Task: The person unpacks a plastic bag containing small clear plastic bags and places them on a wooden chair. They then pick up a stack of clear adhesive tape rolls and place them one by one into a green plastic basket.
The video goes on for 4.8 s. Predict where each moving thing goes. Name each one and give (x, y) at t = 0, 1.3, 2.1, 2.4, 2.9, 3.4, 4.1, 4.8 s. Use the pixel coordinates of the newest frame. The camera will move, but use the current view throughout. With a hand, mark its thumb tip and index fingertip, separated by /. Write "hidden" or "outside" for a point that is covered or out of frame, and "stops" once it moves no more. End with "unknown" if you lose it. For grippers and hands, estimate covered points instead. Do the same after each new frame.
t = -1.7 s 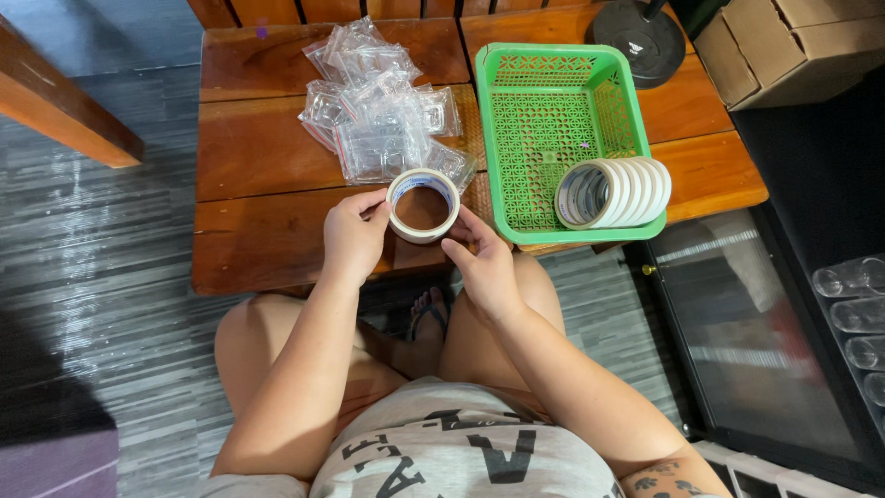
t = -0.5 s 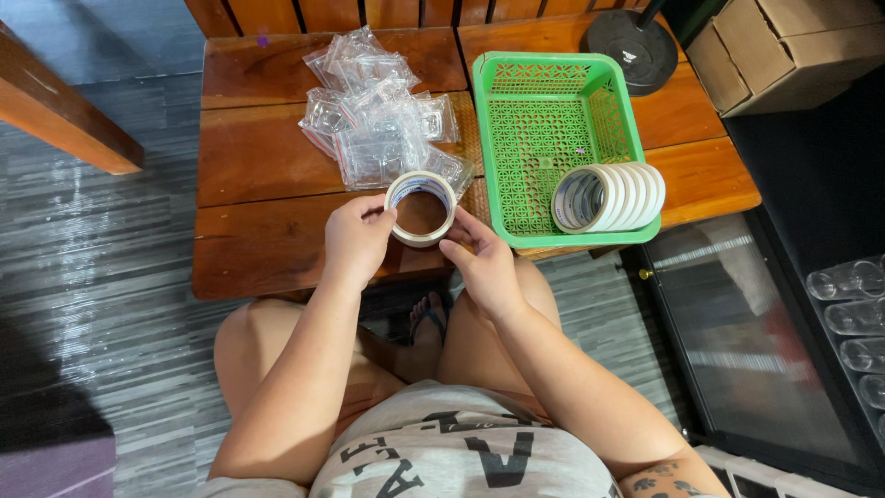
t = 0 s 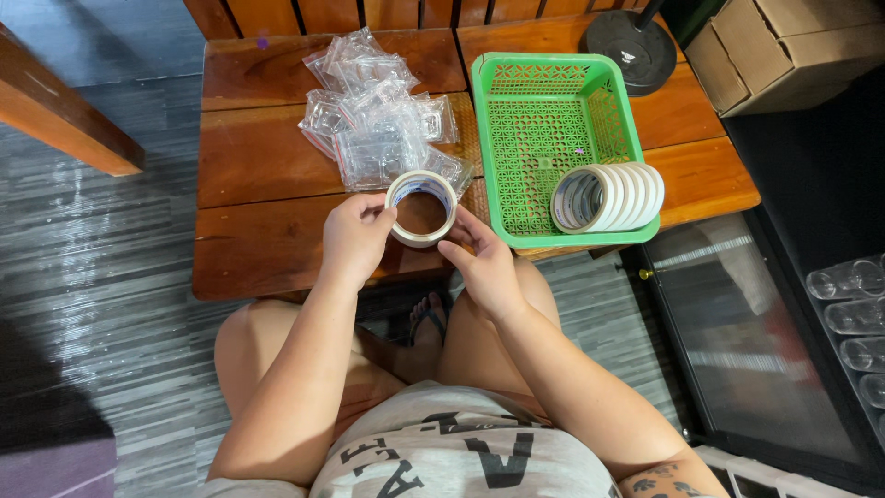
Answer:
white tape roll: (420, 208) (567, 194) (571, 198) (572, 199) (573, 199) (581, 199) stops
left hand: (393, 211)/(384, 200) (542, 181)/(546, 163) (564, 184)/(557, 171) (567, 185)/(557, 171) (567, 189)/(555, 165) (484, 161)/(479, 138) (389, 208)/(382, 192) (388, 215)/(385, 196)
right hand: (432, 244)/(452, 203) (552, 269)/(602, 219) (552, 273)/(597, 223) (552, 273)/(597, 225) (553, 273)/(599, 225) (491, 280)/(499, 240) (433, 249)/(454, 212) (434, 255)/(452, 212)

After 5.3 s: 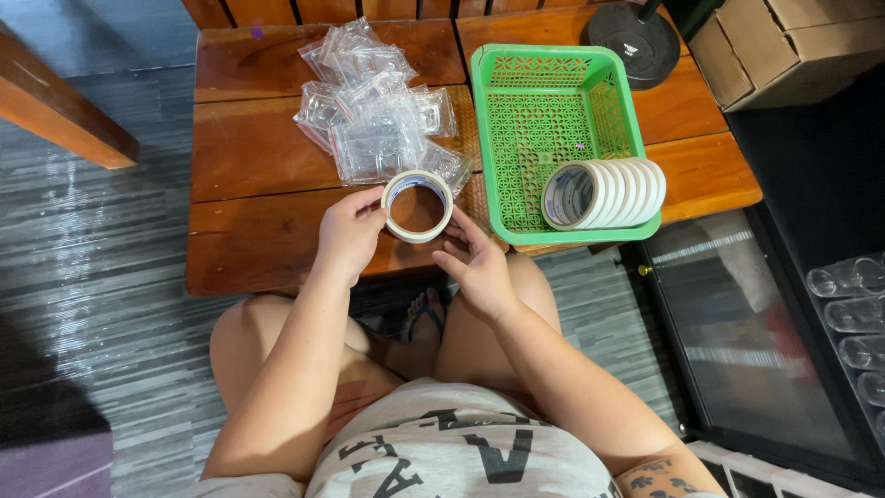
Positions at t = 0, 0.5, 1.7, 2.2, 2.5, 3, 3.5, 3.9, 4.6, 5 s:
white tape roll: (416, 205) (417, 206) (547, 187) (568, 191) stops
left hand: (388, 211)/(383, 189) (389, 213)/(385, 189) (518, 186)/(519, 155) (555, 189)/(554, 148) (560, 187)/(560, 154) (575, 174)/(559, 160) (590, 177)/(565, 162) (584, 178)/(557, 161) (379, 179)/(367, 166) (384, 206)/(380, 188)
right hand: (431, 255)/(453, 207) (435, 255)/(454, 208) (540, 257)/(588, 212) (551, 267)/(596, 215) (547, 271)/(594, 214) (544, 271)/(596, 216) (541, 274)/(597, 217) (541, 274)/(597, 219) (462, 278)/(470, 238) (444, 246)/(464, 213)

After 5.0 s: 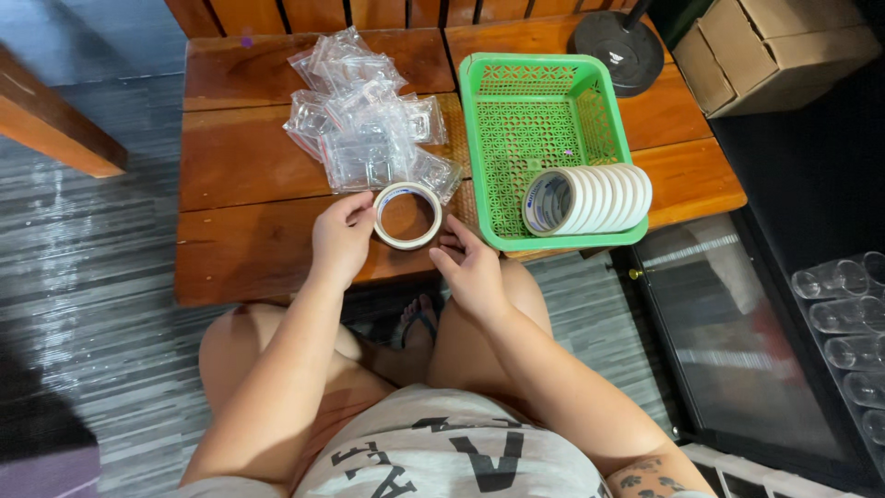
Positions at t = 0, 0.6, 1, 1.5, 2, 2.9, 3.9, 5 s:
white tape roll: (407, 214) (407, 214) (407, 214) (407, 214) (405, 217) (403, 217) (543, 188) (543, 198)
left hand: (373, 211)/(368, 193) (372, 217)/(370, 203) (372, 215)/(370, 202) (373, 216)/(370, 203) (372, 217)/(369, 203) (366, 217)/(365, 202) (527, 177)/(541, 143) (580, 168)/(543, 167)
right hand: (433, 251)/(453, 217) (432, 256)/(442, 213) (434, 256)/(444, 215) (433, 256)/(443, 215) (432, 256)/(443, 215) (427, 262)/(437, 219) (532, 282)/(569, 225) (532, 288)/(569, 225)

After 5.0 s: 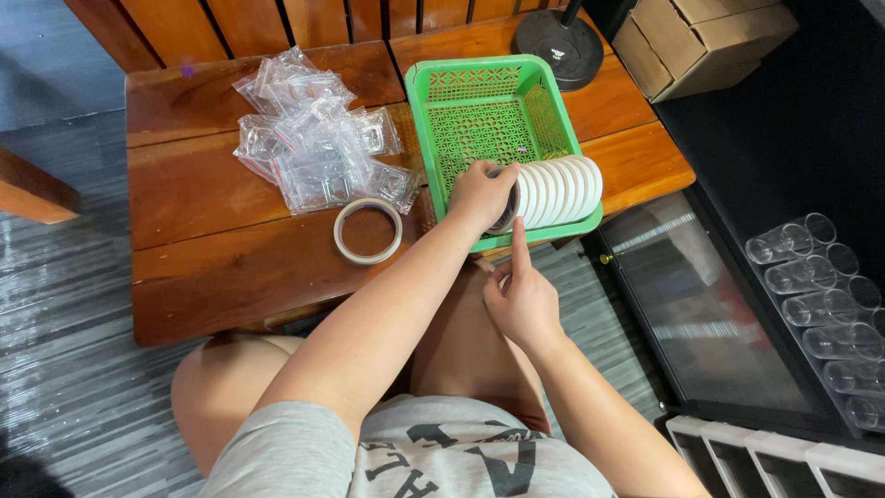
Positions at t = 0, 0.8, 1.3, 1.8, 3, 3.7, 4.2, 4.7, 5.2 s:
white tape roll: (368, 231) (368, 231) (368, 231) (368, 231) (359, 233) (356, 238) (459, 200) (487, 196) (485, 199)
left hand: (525, 165)/(493, 168) (412, 145)/(379, 121) (325, 221)/(319, 211) (333, 229)/(328, 214) (338, 235)/(330, 219) (336, 241)/(331, 221) (437, 187)/(448, 153) (476, 174)/(484, 160) (471, 185)/(479, 170)
right hand: (493, 287)/(522, 221) (421, 303)/(418, 267) (398, 285)/(412, 240) (397, 267)/(405, 232) (401, 265)/(401, 233) (396, 289)/(405, 235) (457, 279)/(503, 217) (465, 280)/(515, 216) (460, 285)/(509, 221)

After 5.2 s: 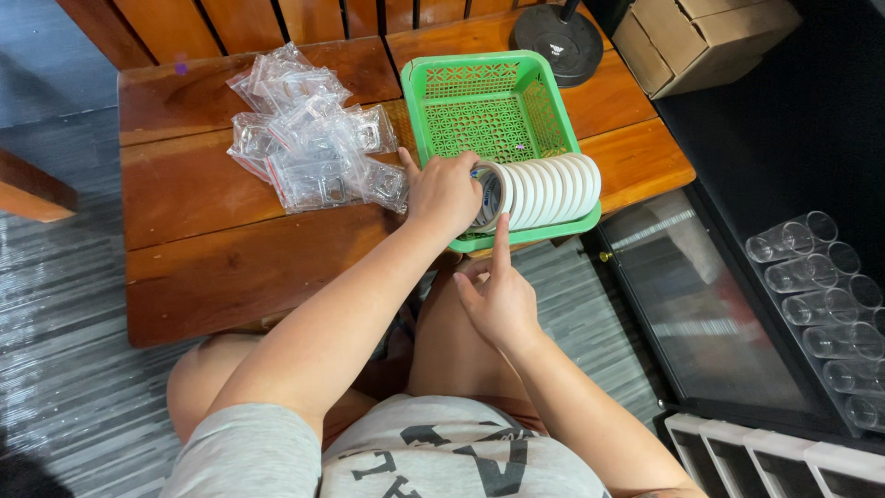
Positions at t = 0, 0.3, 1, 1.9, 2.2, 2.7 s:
white tape roll: (483, 196) (483, 198) (486, 198) (533, 207) stops
green plastic basket: (496, 147) (496, 147) (496, 147) (503, 156) (522, 158) (517, 169)
left hand: (469, 182)/(478, 166) (470, 184)/(478, 170) (479, 189)/(475, 168) (483, 205)/(482, 177) (445, 182)/(437, 155) (425, 186)/(421, 160)
right hand: (458, 283)/(508, 218) (459, 284)/(508, 220) (463, 284)/(511, 220) (519, 252)/(526, 251) (572, 248)/(585, 237) (619, 217)/(625, 200)

